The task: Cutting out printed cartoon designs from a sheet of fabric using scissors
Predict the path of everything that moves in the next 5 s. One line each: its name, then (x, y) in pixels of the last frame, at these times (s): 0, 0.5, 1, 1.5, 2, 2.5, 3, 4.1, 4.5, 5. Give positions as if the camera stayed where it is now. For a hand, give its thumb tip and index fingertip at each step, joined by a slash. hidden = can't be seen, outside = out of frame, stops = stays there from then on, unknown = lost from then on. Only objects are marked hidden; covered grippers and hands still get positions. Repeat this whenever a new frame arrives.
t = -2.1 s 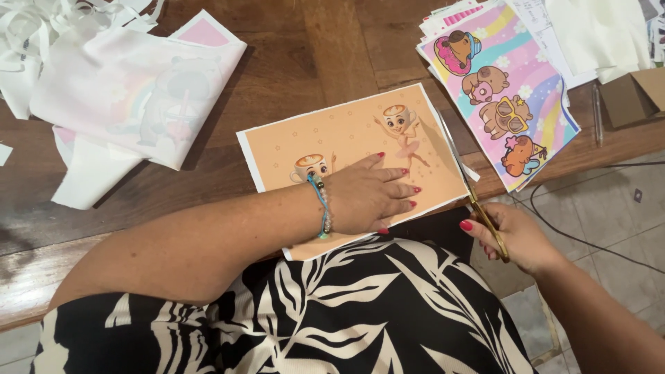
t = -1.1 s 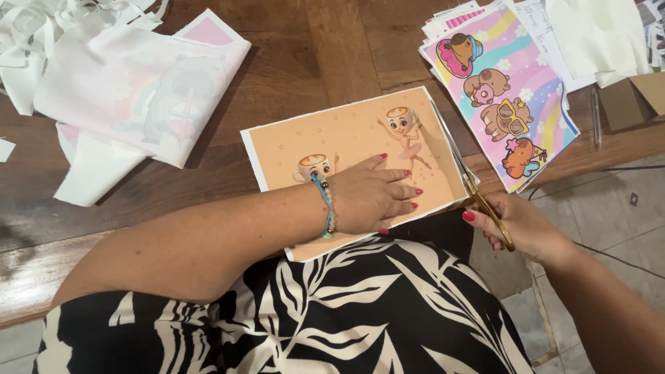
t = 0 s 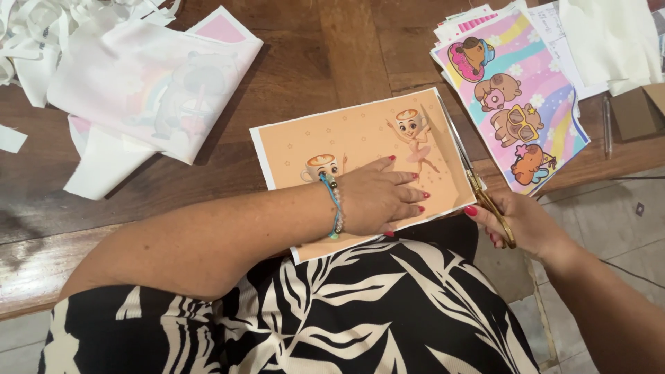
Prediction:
gold-handled scissors: (474, 181) (472, 177) (473, 178) (471, 175) (439, 188) (445, 193) (434, 185) (434, 181) stops
orange ballerina-print fabric: (364, 171) (364, 173) (364, 174) (363, 170) (349, 188) (354, 185) (345, 185) stops
left hand: (396, 229)/(422, 212) (397, 229)/(421, 213) (400, 227)/(423, 213) (412, 206)/(420, 188) (404, 135)/(397, 128) (411, 129)/(399, 141) (398, 146)/(394, 150) (392, 132)/(393, 133) (395, 133)/(394, 137) (403, 133)/(387, 142)
right hand: (466, 211)/(488, 225) (465, 209)/(484, 224) (464, 206)/(483, 222) (466, 205)/(478, 215) (449, 227)/(446, 218) (448, 236)/(448, 224) (439, 240)/(434, 210) (430, 229)/(433, 205) stops

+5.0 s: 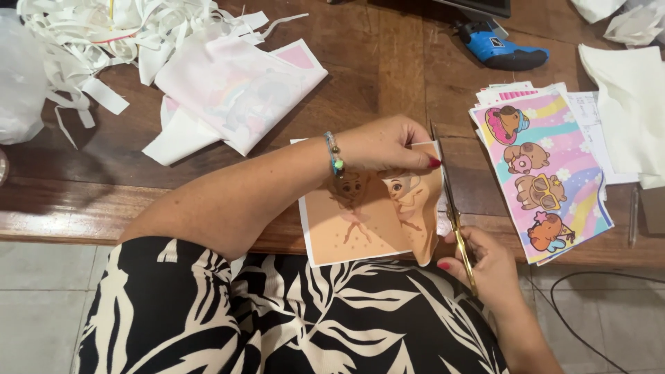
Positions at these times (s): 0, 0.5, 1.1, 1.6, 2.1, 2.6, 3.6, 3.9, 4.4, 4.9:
gold-handled scissors: (454, 216) (453, 214) (452, 212) (452, 211) (452, 211) (451, 211) (448, 213) (458, 253) (499, 197) (501, 195)
orange ballerina-print fabric: (372, 202) (371, 201) (372, 201) (372, 202) (373, 202) (373, 201) (372, 204) (367, 218) (365, 208) (365, 208)
thin white fabric strip: (444, 218) (443, 217) (445, 212) (445, 209) (445, 208) (444, 207) (440, 211) (416, 178) (423, 187) hidden
left hand: (435, 165)/(419, 170) (431, 170)/(427, 175) (435, 171)/(425, 183) (431, 174)/(413, 187) (428, 175)/(412, 188) (426, 175)/(411, 188) (423, 168)/(411, 184) (402, 183)/(369, 185) (414, 174)/(410, 172) outside
right hand: (438, 263)/(448, 240) (438, 261)/(448, 236) (436, 258)/(444, 236) (435, 256)/(444, 233) (434, 258)/(444, 234) (434, 258)/(443, 235) (434, 257)/(442, 235) (462, 300)/(460, 269) (483, 233)/(475, 226) (489, 239)/(479, 228)

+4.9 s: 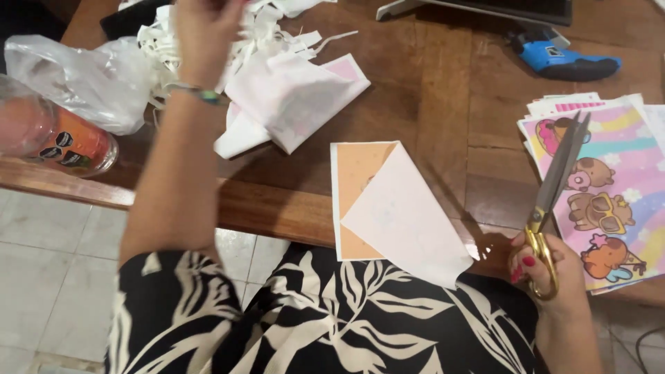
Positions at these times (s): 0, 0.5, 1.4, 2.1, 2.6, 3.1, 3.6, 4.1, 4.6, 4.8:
gold-handled scissors: (538, 215) (543, 222) (562, 233) (561, 233) (567, 251) (535, 301) (527, 284) (534, 287) (539, 293) (549, 289)
orange ballerina-print fabric: (393, 211) (396, 219) (480, 193) (394, 144) (412, 137) (417, 146) (418, 144) (429, 164) (428, 166) (431, 170)
left hand: (245, 8)/(241, 15) (381, 183)/(409, 180) (515, 129)/(520, 134) (376, 183)/(406, 172) (433, 174)/(439, 174) (455, 188)/(487, 177) (467, 193)/(477, 192) (483, 217)/(486, 226) (479, 203)/(495, 209) (480, 208)/(491, 216)
right hand: (521, 259)/(513, 248) (524, 261)/(515, 252) (534, 265)/(527, 253) (534, 270)/(525, 256) (578, 293)/(536, 281) (549, 339)/(521, 340) (532, 319)/(512, 321) (534, 323)/(519, 317) (544, 293)/(523, 293) (560, 272)/(540, 270)

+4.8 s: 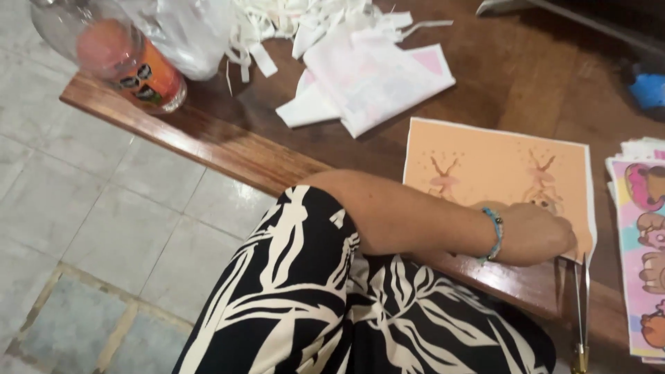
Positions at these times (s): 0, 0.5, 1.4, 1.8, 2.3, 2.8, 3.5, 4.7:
gold-handled scissors: (581, 338) (585, 341) (598, 351) (600, 349) (601, 345) (602, 344) (602, 349) (601, 334)
left hand: (545, 244)/(555, 256) (547, 255)/(548, 260) (547, 264)/(580, 263) (528, 337)/(574, 271) (512, 324)/(566, 267) (511, 323)/(567, 267) (515, 322)/(567, 268) (508, 319)/(565, 268)

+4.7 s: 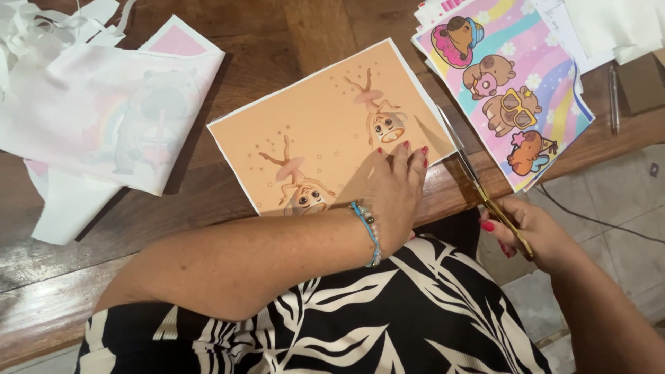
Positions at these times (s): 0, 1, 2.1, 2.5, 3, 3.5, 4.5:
gold-handled scissors: (480, 190) (479, 182) (478, 176) (477, 173) (475, 168) (469, 165) (463, 154)
right hand: (484, 225)/(486, 226) (481, 219)/(484, 218) (479, 208)/(485, 206) (476, 206)/(485, 206) (472, 201)/(484, 200) (468, 196)/(475, 198) (463, 186)/(471, 191)

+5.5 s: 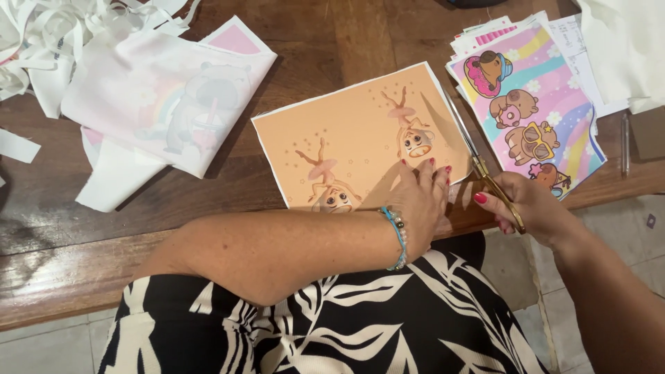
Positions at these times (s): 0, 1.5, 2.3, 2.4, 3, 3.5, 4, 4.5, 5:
gold-handled scissors: (479, 165) (474, 153) (468, 143) (469, 144) (466, 138) (464, 132) (463, 126) (461, 120) (462, 119)
right hand: (476, 198)/(485, 204) (466, 184)/(479, 187) (461, 172)/(475, 181) (461, 173)/(477, 184) (462, 162)/(477, 178) (460, 155)/(479, 171) (459, 147)/(477, 161) (454, 145)/(472, 156) (453, 147)/(475, 155)

